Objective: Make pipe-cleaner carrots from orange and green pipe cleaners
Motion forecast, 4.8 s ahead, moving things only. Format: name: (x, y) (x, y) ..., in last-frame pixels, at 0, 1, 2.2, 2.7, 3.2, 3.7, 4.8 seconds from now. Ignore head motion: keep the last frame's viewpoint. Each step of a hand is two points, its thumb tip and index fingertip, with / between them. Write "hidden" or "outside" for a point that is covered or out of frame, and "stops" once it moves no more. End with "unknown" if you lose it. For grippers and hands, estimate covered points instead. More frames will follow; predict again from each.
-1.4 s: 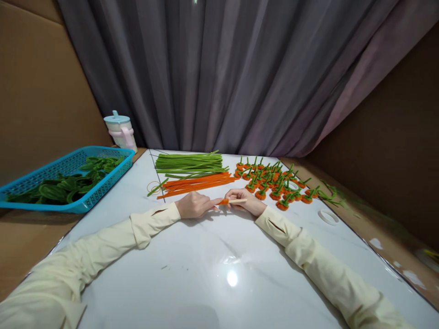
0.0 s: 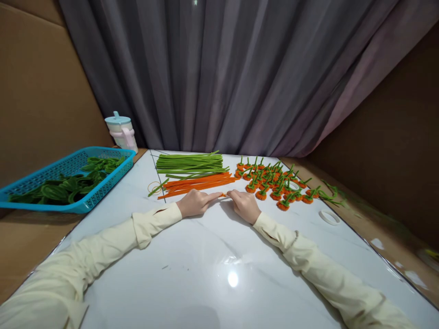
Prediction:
orange pipe cleaner: (222, 195) (220, 203) (227, 204) (226, 196) (223, 191) (223, 191) (220, 200)
thin wooden stick: (225, 196) (227, 202) (234, 203) (231, 195) (226, 193) (225, 196) (227, 198)
left hand: (212, 200)/(221, 194) (214, 206)/(221, 201) (216, 210)/(228, 200) (215, 203)/(226, 192) (215, 200)/(221, 190) (213, 199)/(220, 189) (214, 201)/(220, 199)
right hand: (233, 197)/(227, 199) (226, 195)/(225, 200) (228, 200)/(229, 207) (227, 198)/(225, 200) (225, 191)/(225, 199) (225, 196)/(227, 203) (225, 195)/(226, 200)

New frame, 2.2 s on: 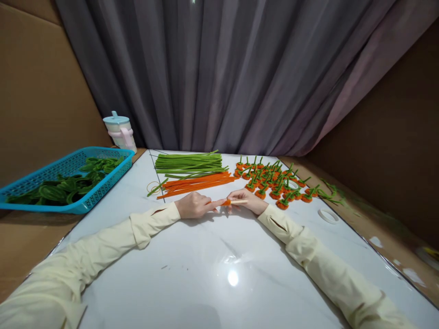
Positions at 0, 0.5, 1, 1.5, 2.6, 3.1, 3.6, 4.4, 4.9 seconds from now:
orange pipe cleaner: (226, 203) (226, 196) (223, 190) (222, 190) (220, 200) (221, 202) (222, 204) stops
thin wooden stick: (233, 202) (230, 194) (225, 193) (225, 195) (226, 197) (226, 201) (228, 203) (230, 208) (230, 208)
left hand: (215, 209)/(227, 199) (214, 202)/(225, 191) (214, 199)/(220, 189) (212, 198)/(219, 189) (213, 201)/(219, 199) (215, 208)/(220, 201) (215, 208)/(221, 203) stops
right hand: (228, 199)/(228, 206) (226, 197)/(224, 199) (224, 191)/(225, 198) (224, 195)/(227, 203) (225, 194)/(226, 199) (224, 196)/(226, 200) (225, 199)/(227, 202) (228, 203)/(228, 206) (228, 203)/(227, 205)

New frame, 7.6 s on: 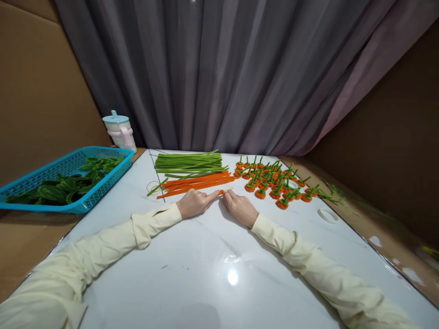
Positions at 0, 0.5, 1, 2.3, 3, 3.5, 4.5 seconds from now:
orange pipe cleaner: (221, 193) (221, 197) (220, 200) (226, 210) (226, 205) (227, 205) (219, 192)
thin wooden stick: hidden hidden hidden (232, 207) (233, 205) (233, 205) (226, 195)
left hand: (215, 199)/(219, 192) (215, 202)/(220, 197) (216, 203)/(220, 200) (212, 209)/(227, 209) (213, 207)/(225, 203) (213, 207)/(227, 203) (214, 183)/(218, 185)
right hand: (225, 199)/(224, 199) (229, 198)/(227, 199) (229, 200)/(224, 200) (228, 209)/(226, 206) (224, 216)/(225, 208) (224, 212)/(226, 210) (224, 196)/(229, 200)

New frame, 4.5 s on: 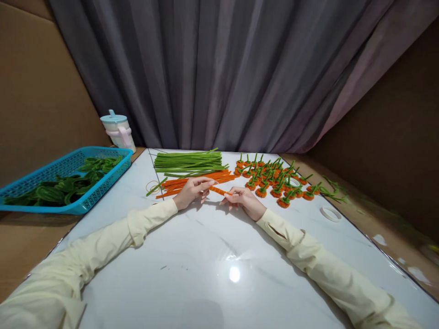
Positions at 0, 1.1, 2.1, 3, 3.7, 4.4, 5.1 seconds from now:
orange pipe cleaner: (219, 191) (206, 183) (210, 189) (212, 180) (212, 184) stops
thin wooden stick: (226, 194) (207, 197) (212, 178) stops
left hand: (213, 182)/(218, 184) (215, 164)/(218, 163) (219, 178)/(221, 183) (214, 172)/(219, 176) (215, 177)/(218, 183) (216, 182)/(219, 188) (217, 181)/(218, 188)
right hand: (223, 195)/(229, 199) (202, 197)/(196, 202) (206, 192)/(204, 200) (210, 183)/(204, 190) (210, 185)/(203, 190) (210, 184)/(206, 192) (210, 183)/(208, 193)

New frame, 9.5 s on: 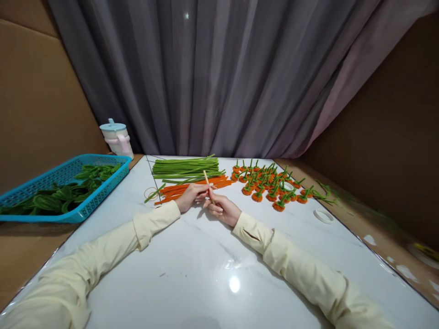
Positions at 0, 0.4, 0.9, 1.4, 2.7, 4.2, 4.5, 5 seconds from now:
orange pipe cleaner: (209, 192) (209, 192) (209, 192) (209, 193) (210, 194) (211, 194) (219, 200) (223, 204)
thin wooden stick: (207, 181) (207, 181) (207, 181) (207, 181) (207, 182) (207, 182) (210, 188) (212, 194)
left hand: (212, 185)/(216, 189) (212, 185)/(216, 190) (212, 184)/(216, 190) (212, 185)/(214, 193) (214, 186)/(209, 197) (215, 185)/(216, 194) (218, 190)/(219, 200) (221, 197)/(219, 208)
right hand: (208, 187)/(202, 197) (208, 187)/(202, 197) (208, 187)/(202, 198) (208, 187)/(203, 199) (208, 188)/(204, 201) (211, 192)/(207, 201) (214, 208)/(215, 207) (218, 210)/(220, 211)

